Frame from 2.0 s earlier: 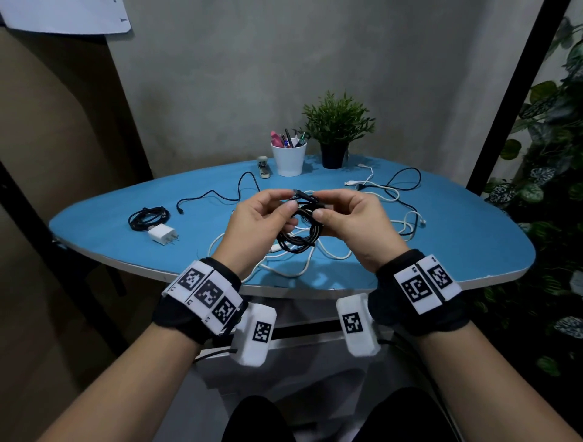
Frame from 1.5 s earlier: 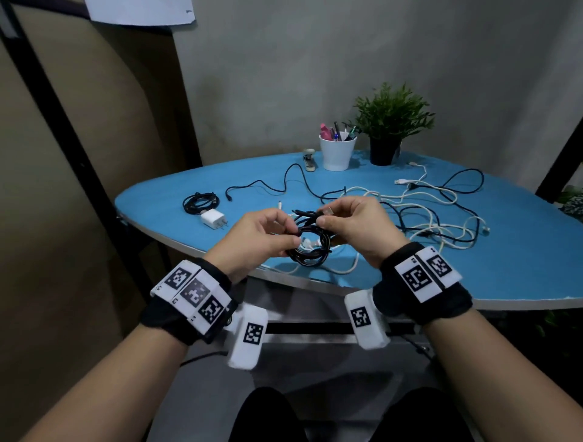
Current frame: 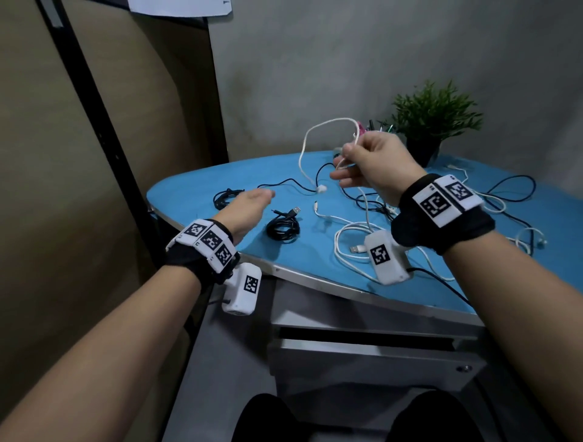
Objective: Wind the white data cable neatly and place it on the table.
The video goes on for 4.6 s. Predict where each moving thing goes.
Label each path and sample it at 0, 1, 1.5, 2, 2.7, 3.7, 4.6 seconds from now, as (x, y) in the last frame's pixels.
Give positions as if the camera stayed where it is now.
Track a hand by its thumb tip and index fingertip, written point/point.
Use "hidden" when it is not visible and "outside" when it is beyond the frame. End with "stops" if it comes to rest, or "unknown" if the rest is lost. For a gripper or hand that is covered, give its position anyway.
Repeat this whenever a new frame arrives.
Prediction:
white data cable: (342, 146) (381, 197) (446, 182) (455, 247) (447, 235) (473, 218) (505, 219)
left hand: (272, 191)/(274, 192) (371, 141)/(386, 137) (409, 203)/(418, 211) (428, 254)/(411, 260) (434, 240)/(430, 240) (450, 213)/(452, 219) (483, 228)/(490, 239)
right hand: (345, 145)/(346, 154) (394, 228)/(381, 200) (505, 179)/(492, 198) (500, 231)/(470, 218) (523, 189)/(498, 204) (510, 201)/(497, 240) (510, 211)/(494, 222)

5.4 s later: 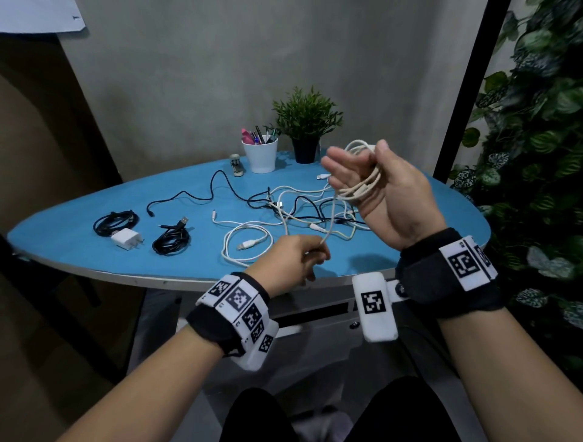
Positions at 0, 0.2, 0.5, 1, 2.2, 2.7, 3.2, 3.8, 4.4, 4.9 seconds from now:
white data cable: (355, 182) (363, 179) (318, 204) (320, 223) (269, 251) (270, 245) (265, 239) (273, 242) (264, 244) (261, 241)
left hand: (320, 252)/(327, 258) (323, 257)/(325, 262) (300, 200)/(304, 208) (304, 197)/(310, 220) (257, 234)/(249, 232) (274, 249)/(267, 253) (253, 246)/(247, 256) (269, 268)/(268, 278) (241, 276)/(237, 278) (225, 233)/(215, 237)
right hand: (375, 144)/(357, 160) (360, 155)/(344, 169) (329, 189)/(327, 216) (322, 198)/(312, 207) (276, 232)/(266, 230) (276, 225)/(268, 224) (273, 223)/(264, 228) (280, 223)/(274, 221) (274, 226)/(263, 223) (274, 224)/(263, 221)

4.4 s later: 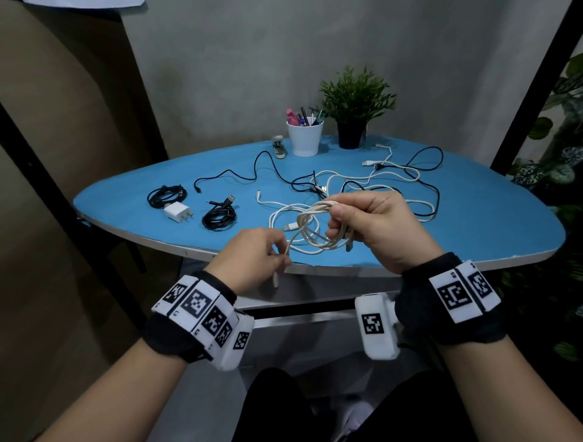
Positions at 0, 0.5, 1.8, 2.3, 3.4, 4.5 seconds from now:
white data cable: (319, 226) (318, 223) (314, 219) (326, 220) (322, 212) (308, 218)
left hand: (291, 257)/(287, 258) (281, 212)/(273, 215) (317, 234)/(310, 228) (317, 273)/(319, 263) (322, 236)/(324, 215) (309, 230)/(306, 228)
right hand: (333, 209)/(322, 204) (333, 207)/(323, 202) (327, 208)/(323, 200) (334, 199)/(331, 193) (334, 200)/(329, 196) (324, 209)/(315, 190)

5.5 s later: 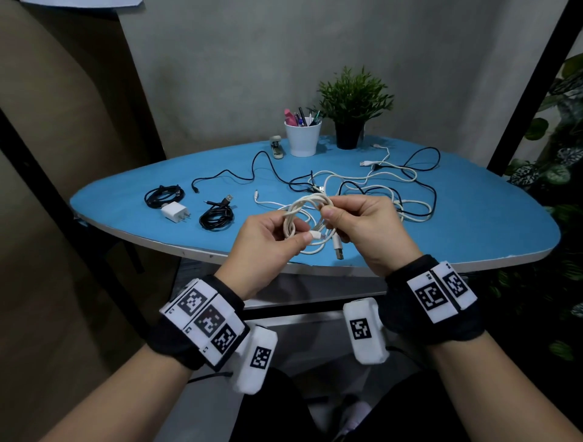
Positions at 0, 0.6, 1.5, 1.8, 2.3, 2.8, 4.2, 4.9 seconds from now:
white data cable: (310, 220) (312, 219) (309, 230) (302, 226) (311, 247) (306, 236) (317, 197) (300, 203)
left hand: (312, 234)/(309, 231) (320, 250)/(312, 244) (288, 204)/(307, 225) (285, 199)/(295, 223) (303, 224)/(300, 249) (290, 207)/(298, 236) (309, 224)/(308, 203) (282, 196)/(293, 208)
right hand: (322, 208)/(315, 201) (326, 204)/(321, 200) (314, 215)/(310, 212) (314, 235)/(315, 238) (327, 219)/(331, 222) (310, 227)/(328, 222) (332, 199)/(326, 202) (311, 209)/(310, 220)

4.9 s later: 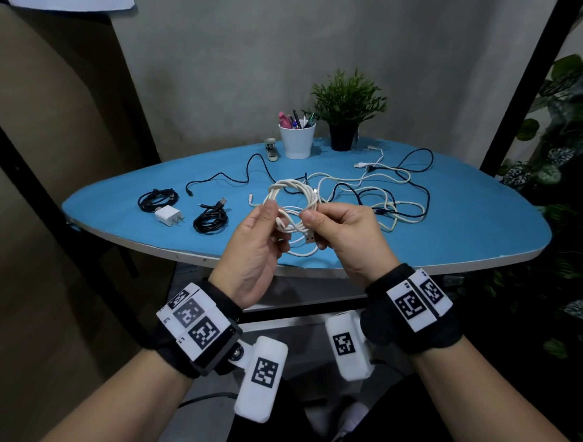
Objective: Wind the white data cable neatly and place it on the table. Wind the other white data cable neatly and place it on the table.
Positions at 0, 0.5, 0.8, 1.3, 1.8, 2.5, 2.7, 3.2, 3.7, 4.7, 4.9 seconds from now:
white data cable: (291, 206) (293, 212) (293, 220) (294, 221) (292, 206) (219, 210) (221, 220) (247, 229) (259, 222) stops
white data cable: (301, 248) (301, 248) (301, 248) (301, 248) (301, 248) (265, 227) (263, 228) (289, 184) (299, 188) (295, 207) (291, 209)
left hand: (274, 199)/(285, 211) (291, 219)/(298, 219) (295, 234)/(295, 226) (284, 228)/(281, 226) (280, 219)/(269, 201) (208, 212)/(195, 207) (209, 222)/(197, 221) (241, 224)/(237, 231) (256, 186)/(248, 171) (275, 206)/(278, 215) (267, 202)/(275, 209)
right hand: (303, 212)/(302, 223) (305, 209)/(302, 214) (305, 216)/(303, 221) (303, 221)/(305, 227) (305, 212)/(303, 225) (283, 258)/(289, 251) (294, 248)/(292, 252) (341, 153)/(342, 157) (334, 168)/(334, 170) (320, 216)/(322, 221) (327, 222)/(326, 224)

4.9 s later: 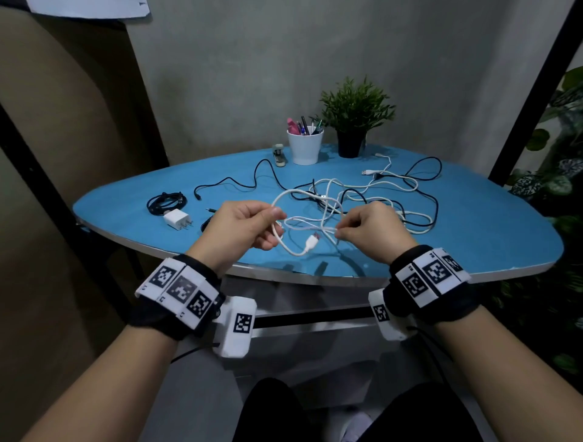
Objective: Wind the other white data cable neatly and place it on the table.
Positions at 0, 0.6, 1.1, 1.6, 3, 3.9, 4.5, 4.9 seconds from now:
white data cable: (305, 219) (297, 211) (326, 219) (374, 183) (435, 186) (448, 176) (431, 189) (406, 189)
left hand: (277, 209)/(285, 216) (277, 198)/(279, 198) (307, 211)/(313, 210) (357, 223)/(356, 228) (379, 240)/(373, 243) (383, 212)/(388, 216) (388, 221)/(392, 224) (380, 184)/(383, 189)
right hand: (335, 230)/(335, 232) (316, 239)/(299, 215) (330, 212)/(320, 217) (405, 133)/(390, 139) (437, 149)/(421, 156) (453, 141)/(442, 163) (419, 182)/(410, 192) (394, 194)/(402, 224)

